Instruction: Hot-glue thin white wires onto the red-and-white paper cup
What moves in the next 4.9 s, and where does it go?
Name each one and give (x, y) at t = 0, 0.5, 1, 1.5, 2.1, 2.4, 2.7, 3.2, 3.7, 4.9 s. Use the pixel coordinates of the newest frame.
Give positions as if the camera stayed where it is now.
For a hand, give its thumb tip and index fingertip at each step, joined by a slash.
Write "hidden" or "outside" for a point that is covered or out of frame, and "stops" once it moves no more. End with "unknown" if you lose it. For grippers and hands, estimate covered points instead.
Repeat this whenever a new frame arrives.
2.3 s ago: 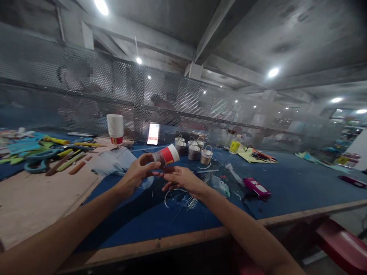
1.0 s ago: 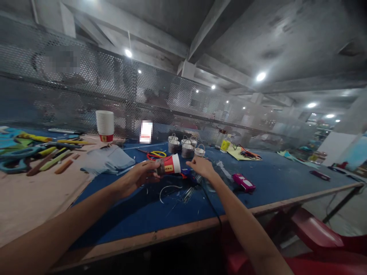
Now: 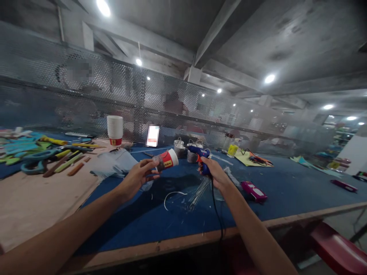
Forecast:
blue hot glue gun: (201, 155) (191, 161) (189, 168) (189, 169) stops
right hand: (200, 157)/(200, 163) (186, 170)/(184, 171) (182, 176)/(184, 173) (182, 176)/(185, 176) (182, 176)/(186, 177) (183, 176)/(187, 178) (183, 176)/(187, 177) (184, 176)/(188, 178) stops

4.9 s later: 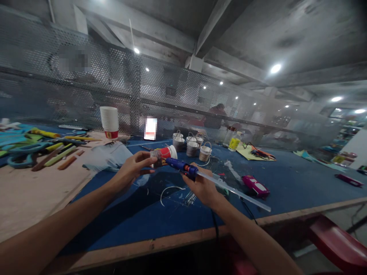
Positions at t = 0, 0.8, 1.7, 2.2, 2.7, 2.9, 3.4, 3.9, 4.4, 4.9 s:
red-and-white paper cup: (164, 155) (163, 155) (162, 154) (162, 154) (159, 152) (158, 150) (160, 152) (166, 159) stops
blue hot glue gun: (183, 167) (183, 167) (183, 168) (182, 169) (195, 158) (196, 160) (189, 172) hidden hidden hidden
left hand: (160, 158)/(157, 156) (159, 158)/(155, 157) (157, 156)/(154, 157) (156, 155)/(153, 157) (153, 152)/(149, 154) (152, 151)/(147, 153) (155, 155)/(151, 154) (162, 161)/(157, 160) (161, 161)/(157, 159) (159, 161)/(156, 156)
right hand: (183, 173)/(187, 176) (183, 173)/(187, 176) (183, 174)/(187, 177) (182, 176)/(186, 178) (190, 157)/(192, 166) (190, 160)/(192, 170) (189, 169)/(199, 176) (177, 158)/(170, 150) (170, 163)/(171, 163) (166, 169)/(167, 168)

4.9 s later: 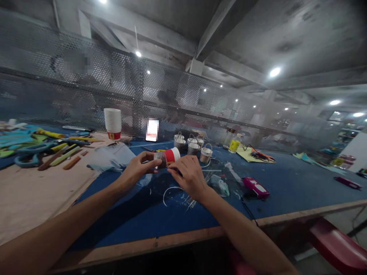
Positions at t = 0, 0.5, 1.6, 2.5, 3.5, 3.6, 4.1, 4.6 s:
left hand: (162, 162)/(159, 157) (161, 161)/(159, 157) (162, 158)/(158, 160) (162, 160)/(158, 162) (163, 161)/(159, 165) (163, 161)/(158, 165) (160, 156)/(162, 160) (160, 155)/(164, 159)
right hand: (169, 169)/(169, 169) (169, 171)/(169, 171) (169, 172)/(169, 172) (168, 173)/(169, 175) (168, 174)/(170, 176) (168, 173)/(170, 176) (165, 178)/(170, 178) (177, 160)/(178, 165)

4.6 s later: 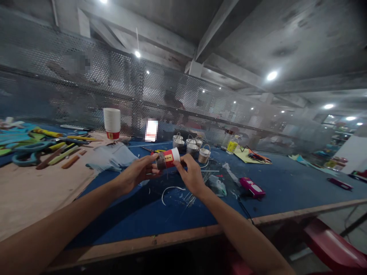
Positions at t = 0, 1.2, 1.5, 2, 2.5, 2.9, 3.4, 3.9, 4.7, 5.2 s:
red-and-white paper cup: (167, 159) (167, 158) (171, 166) (168, 162) (163, 156) stops
blue hot glue gun: hidden hidden (188, 176) (189, 174) (197, 163) (195, 152) (185, 163) stops
left hand: (160, 155)/(164, 159) (165, 167)/(161, 156) (167, 170)/(163, 162) (162, 161)/(161, 163) (157, 155)/(154, 159) (159, 159)/(153, 157) (161, 159)/(154, 158) (164, 163)/(156, 158) stops
right hand: (176, 160)/(177, 165) (167, 163)/(170, 167) (174, 151)/(177, 151) (191, 171)/(198, 175) (196, 161)/(201, 171) (191, 157)/(190, 161) (180, 170)/(181, 174) (180, 171)/(182, 165) (180, 171)/(183, 166) (180, 171)/(185, 169)

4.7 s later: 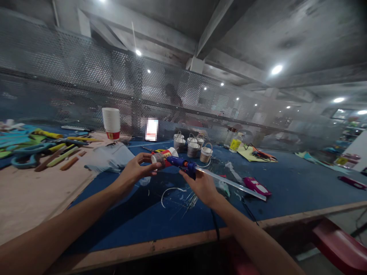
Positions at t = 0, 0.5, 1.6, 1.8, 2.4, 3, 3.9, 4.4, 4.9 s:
right hand: (180, 172)/(184, 167) (180, 172)/(185, 170) (181, 172)/(186, 170) (181, 173)/(186, 170) (182, 174)/(186, 173) (182, 174)/(186, 174) stops

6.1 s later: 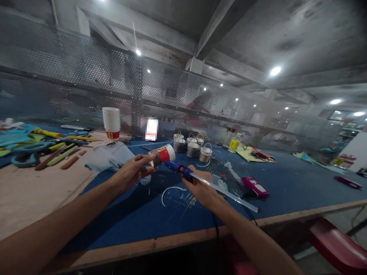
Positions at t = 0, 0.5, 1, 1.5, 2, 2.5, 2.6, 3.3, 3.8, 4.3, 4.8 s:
blue hot glue gun: (181, 169) (180, 169) (187, 161) (187, 171) (186, 175) (186, 175) (186, 175) (186, 175) hidden hidden hidden
left hand: (157, 155)/(152, 159) (158, 155)/(152, 161) (154, 152)/(149, 158) (154, 152)/(148, 153) (162, 161)/(156, 154) (165, 164)/(158, 156) (164, 164)/(157, 156) (163, 162)/(156, 155) stops
right hand: (183, 177)/(186, 178) (183, 176)/(186, 178) (181, 168)/(184, 172) (186, 172)/(194, 176) (185, 150)/(182, 147) (181, 153)/(180, 152) (181, 154)/(180, 154) (180, 158)/(178, 160) (179, 160)/(178, 160) (174, 166)/(172, 169) (169, 170)/(169, 172)

